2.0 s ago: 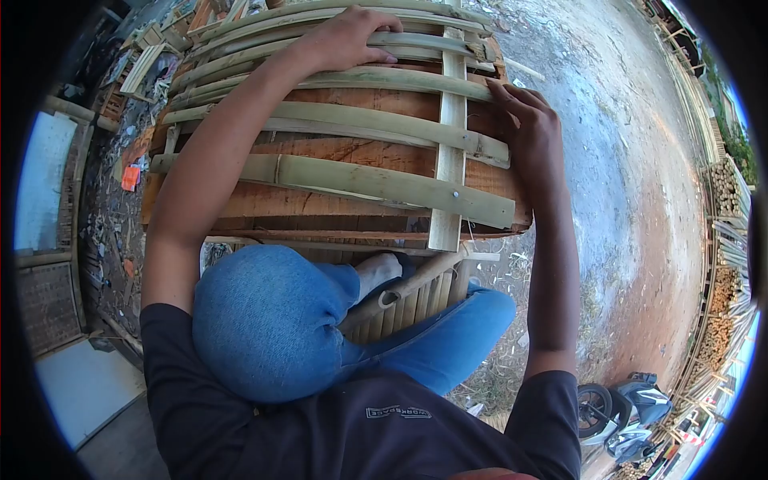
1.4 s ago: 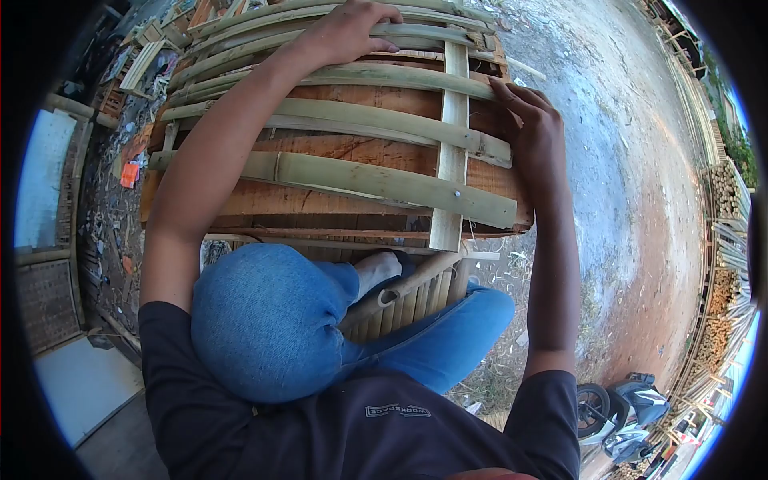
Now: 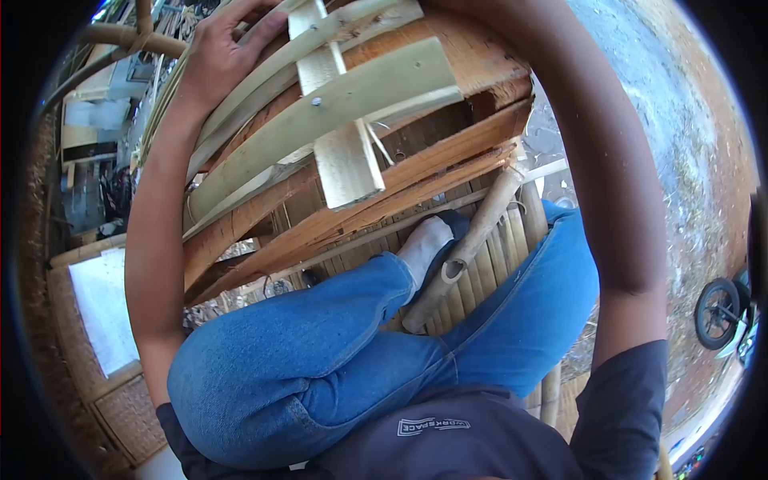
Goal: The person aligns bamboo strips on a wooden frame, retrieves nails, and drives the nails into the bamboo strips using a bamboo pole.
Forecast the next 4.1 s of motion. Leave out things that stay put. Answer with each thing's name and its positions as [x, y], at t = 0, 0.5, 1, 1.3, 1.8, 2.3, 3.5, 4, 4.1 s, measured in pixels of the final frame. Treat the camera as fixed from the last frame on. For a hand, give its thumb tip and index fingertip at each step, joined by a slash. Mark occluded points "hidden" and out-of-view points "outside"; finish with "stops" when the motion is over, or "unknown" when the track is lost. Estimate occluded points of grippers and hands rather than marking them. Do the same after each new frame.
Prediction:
narrow green bamboo strip: [270, 70] [285, 39] [302, 9] outside outside outside [263, 23] [269, 17] [270, 16]

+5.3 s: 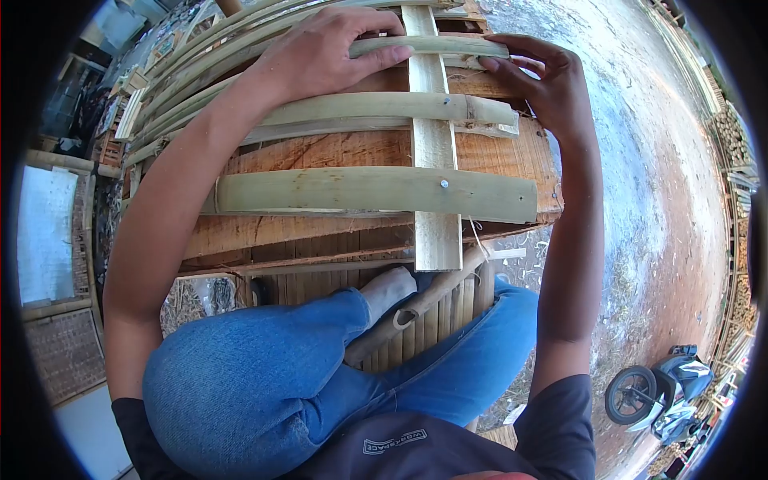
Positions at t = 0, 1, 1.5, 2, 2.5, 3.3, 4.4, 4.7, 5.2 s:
narrow green bamboo strip: [382, 44] [379, 44] [374, 47] [406, 46] [396, 41] hidden [319, 55] [326, 56] [311, 58]
left hand: [410, 57]/[394, 35] [412, 51]/[395, 38] [411, 56]/[394, 36] [398, 28]/[366, 45] [385, 23]/[369, 32] unknown
right hand: [486, 62]/[490, 40] [486, 63]/[492, 37] outside [477, 15]/[492, 2] [479, 17]/[488, 0] unknown

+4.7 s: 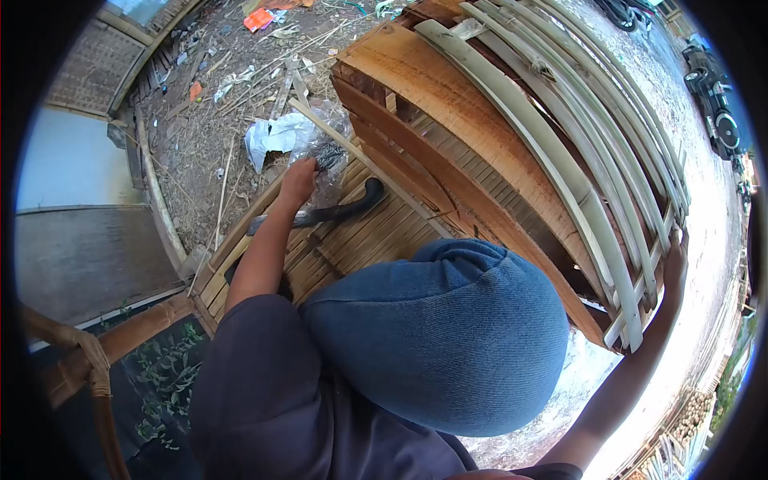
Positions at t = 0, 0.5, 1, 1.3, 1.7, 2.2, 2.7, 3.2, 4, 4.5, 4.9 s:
narrow green bamboo strip: [594, 126] [591, 119] [588, 114] [590, 118] [589, 117] [593, 118] [589, 125] [637, 208] [631, 193] [651, 215] [651, 214]
left hand: [315, 173]/[313, 169] [316, 171]/[315, 167] [316, 171]/[314, 165] [316, 173]/[312, 169] [318, 171]/[314, 169] [317, 166]/[312, 163] [375, 33]/[374, 16] [690, 243]/[692, 238] [669, 241]/[671, 236] [669, 238]/[671, 234] [668, 232]/[670, 229]
right hand: [675, 230]/[682, 224] [674, 229]/[678, 223] [675, 230]/[674, 224] [671, 241]/[672, 224] [671, 236]/[674, 223] [673, 227]/[680, 226] [673, 227]/[680, 226] [675, 233]/[681, 235] [671, 227]/[681, 227] [672, 267]/[680, 252] [663, 270]/[668, 261]

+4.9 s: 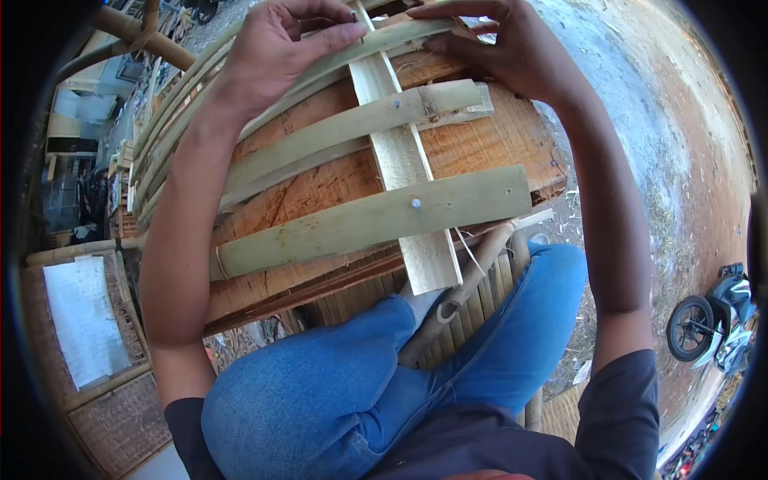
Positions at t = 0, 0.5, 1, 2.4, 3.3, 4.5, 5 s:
left hand: [348, 36]/[351, 27] [354, 38]/[357, 29] [355, 37]/[357, 29] [358, 38]/[357, 26] [355, 34]/[359, 26] [363, 37]/[355, 40] [358, 40]/[355, 36]
right hand: [436, 40]/[422, 26] [433, 40]/[415, 15] [429, 42]/[415, 16] [417, 27]/outside [364, 13]/[353, 11] [589, 207]/[595, 208] [555, 205]/[557, 198]

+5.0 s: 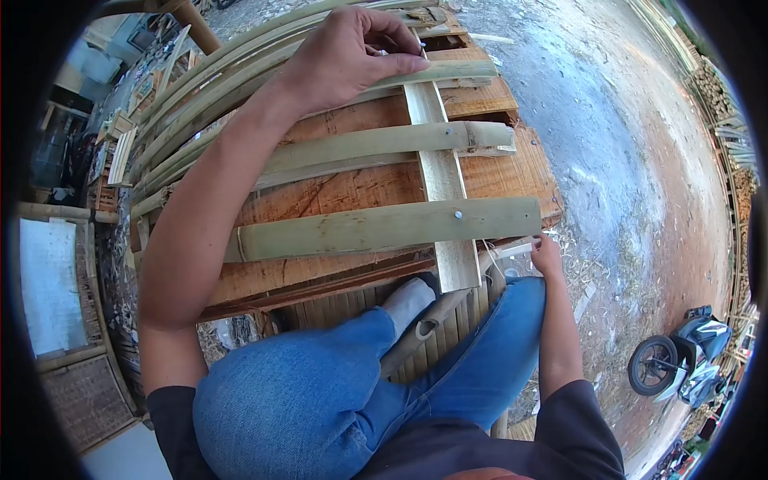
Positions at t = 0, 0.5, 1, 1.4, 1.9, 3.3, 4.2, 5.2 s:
left hand: [416, 67]/[413, 62] [423, 67]/[418, 63] [340, 57]/[338, 0] [184, 403]/[174, 404] [298, 431]/[269, 426] [296, 429]/[266, 423] [249, 456]/[253, 462] [410, 39]/[394, 18]
right hand: [533, 240]/[536, 234] [443, 53]/[431, 37] [418, 45]/[412, 41] [434, 48]/[430, 41] [447, 40]/[444, 32] [458, 34]/[452, 26] [460, 34]/[453, 26] [422, 56]/[425, 49]

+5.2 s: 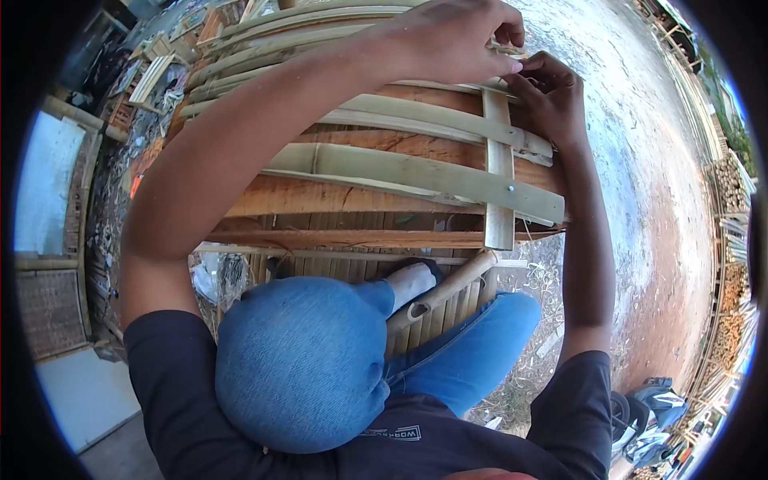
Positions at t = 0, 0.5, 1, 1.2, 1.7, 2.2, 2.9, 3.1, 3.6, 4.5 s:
left hand: [516, 62]/[507, 43] [513, 74]/[506, 65] [509, 73]/[503, 68] [510, 72]/[504, 68] [511, 75]/[504, 72] [506, 74]/[499, 72] stops
right hand: [505, 74]/[508, 71] [506, 75]/[508, 70] [507, 74]/[525, 57] [506, 74]/[524, 59] [536, 83]/[551, 52] [550, 237]/[552, 236] [531, 235]/[533, 234] [537, 235]/[535, 236] [536, 233]/[533, 235] [527, 231]/[523, 233]

